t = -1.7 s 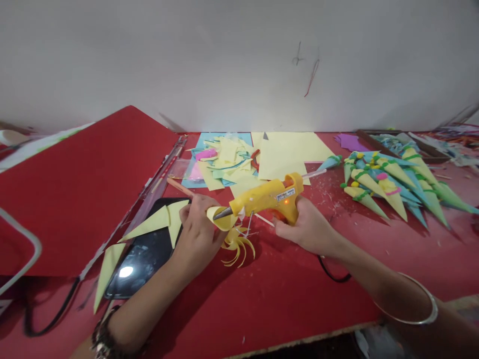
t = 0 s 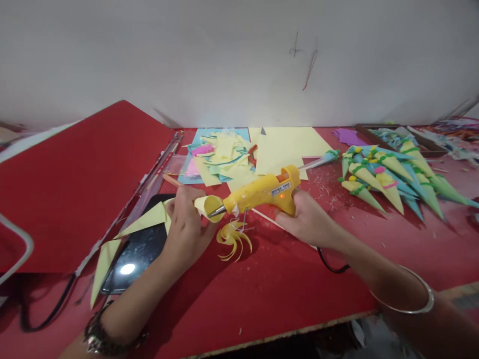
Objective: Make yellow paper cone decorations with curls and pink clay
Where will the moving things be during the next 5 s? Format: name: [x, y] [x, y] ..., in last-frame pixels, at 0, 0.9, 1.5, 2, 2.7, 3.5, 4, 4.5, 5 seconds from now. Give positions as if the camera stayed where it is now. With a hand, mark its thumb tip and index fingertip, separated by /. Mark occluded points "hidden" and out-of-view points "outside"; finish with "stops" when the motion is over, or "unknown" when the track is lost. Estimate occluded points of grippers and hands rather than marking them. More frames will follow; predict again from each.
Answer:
yellow paper cone: [208, 207] [208, 207] [210, 206] [212, 203] [215, 201] [218, 201] [221, 205] stops
left hand: [216, 208]/[210, 201] [213, 207]/[209, 201] [209, 206]/[211, 201] [211, 206]/[211, 201] [209, 205]/[211, 198] [212, 209]/[212, 205] [213, 213]/[210, 216] [218, 216]/[217, 219] [226, 217]/[222, 226]
right hand: [275, 214]/[268, 212] [270, 221]/[271, 214] [276, 216]/[276, 213] [279, 209]/[277, 209] [284, 203]/[276, 195] [273, 201]/[272, 185] [283, 201]/[275, 185] stops

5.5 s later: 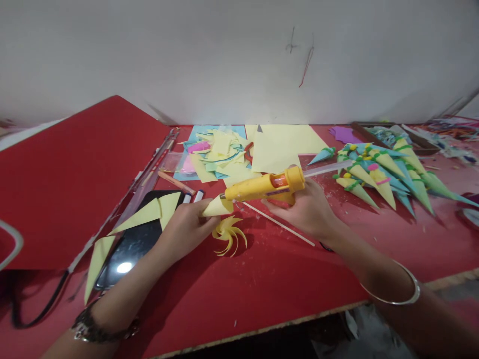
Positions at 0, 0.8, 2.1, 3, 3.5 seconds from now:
left hand: [220, 215]/[219, 221] [212, 217]/[209, 229] [205, 211]/[210, 211] [208, 214]/[210, 218] [220, 216]/[208, 232]
right hand: [264, 201]/[265, 181] [276, 199]/[269, 188] [269, 207]/[261, 188] [276, 201]/[268, 187] [276, 198]/[273, 189]

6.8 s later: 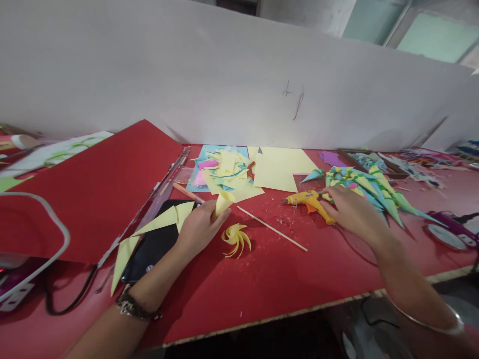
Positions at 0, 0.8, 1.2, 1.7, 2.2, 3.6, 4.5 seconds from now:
yellow hot glue gun: [308, 200] [318, 200] stops
yellow paper cone: [222, 203] [224, 204] [221, 203] [222, 203] [224, 206] [234, 214] [234, 214]
curled yellow paper fringe: [237, 238] [237, 238] [237, 238] [237, 238] [240, 239] [240, 260] [235, 235]
left hand: [229, 209]/[221, 219] [230, 209]/[223, 215] [229, 207]/[220, 217] [228, 211]/[216, 221] [230, 213]/[217, 225] [245, 263]/[256, 261] [254, 244]/[246, 226]
right hand: [320, 205]/[324, 207] [324, 214]/[325, 212] [339, 225]/[348, 229] [240, 241]/[230, 236] [240, 232]/[236, 235] [251, 237]/[248, 241] [249, 242]/[234, 221]

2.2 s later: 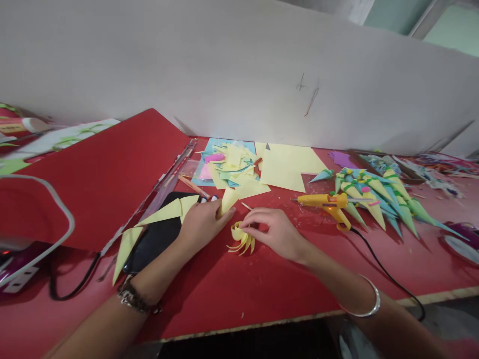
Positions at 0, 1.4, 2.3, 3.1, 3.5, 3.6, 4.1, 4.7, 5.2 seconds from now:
yellow paper cone: [228, 201] [239, 212] stops
curled yellow paper fringe: [242, 236] [243, 256] [239, 231] [242, 244] [240, 247] [239, 249] [241, 241] [240, 253] [240, 254]
left hand: [234, 208]/[220, 220] [250, 264]/[260, 261] [258, 243]/[251, 223] [260, 271]/[262, 221] [249, 262]/[250, 253] [246, 262]/[247, 255] [255, 248]/[256, 235] [251, 271]/[256, 260] [251, 277]/[253, 269]
right hand: [244, 229]/[240, 232] [256, 236]/[253, 240] [253, 241]/[239, 218] [243, 258]/[238, 234] [243, 258]/[242, 232] [244, 258]/[242, 235] [241, 252]/[235, 236] [244, 260]/[237, 253] [247, 262]/[233, 255]

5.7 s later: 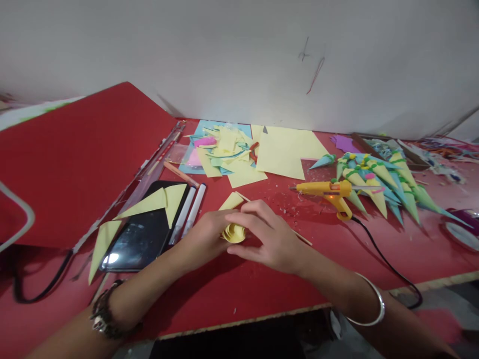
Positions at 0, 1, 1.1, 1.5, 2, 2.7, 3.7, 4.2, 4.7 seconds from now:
curled yellow paper fringe: [234, 233] [233, 236] [234, 235] [234, 234] [236, 232] [241, 227] [242, 233] [260, 203] [259, 202]
left hand: [244, 236]/[246, 234] [236, 243]/[235, 248] unknown
right hand: [231, 250]/[223, 223] [234, 244]/[223, 236] [231, 247]/[222, 229] [227, 245]/[223, 228] [230, 241]/[228, 234] [234, 243]/[225, 221] [230, 246]/[230, 239] [252, 204]/[256, 203] [254, 200]/[257, 199]

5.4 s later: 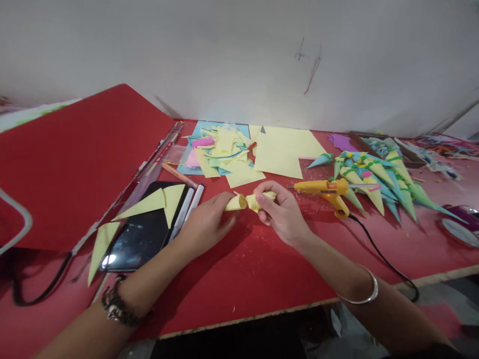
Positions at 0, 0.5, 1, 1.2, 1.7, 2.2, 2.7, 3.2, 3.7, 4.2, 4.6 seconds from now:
yellow paper cone: [236, 203] [239, 209] [240, 211] [241, 213] [231, 212] stops
curled yellow paper fringe: [259, 200] [258, 204] [259, 204] [259, 206] [249, 207] [249, 208] [248, 210] [251, 212] [250, 210] [247, 209] [245, 211]
left hand: [234, 214]/[237, 206] [234, 221]/[241, 210] [237, 223]/[241, 214] [237, 223]/[240, 218] [236, 219]/[241, 219] [236, 219]/[237, 221] [238, 219]/[241, 220] [235, 223]/[236, 225] [236, 222]/[241, 204] stops
right hand: [255, 196]/[257, 198] [252, 198]/[255, 202] [251, 200]/[252, 204] [248, 204]/[250, 206] [247, 214]/[241, 208] [245, 214]/[241, 213] [243, 223]/[239, 215] [243, 220]/[239, 215] [244, 217]/[242, 213] [245, 219]/[238, 211] [244, 219]/[240, 217]

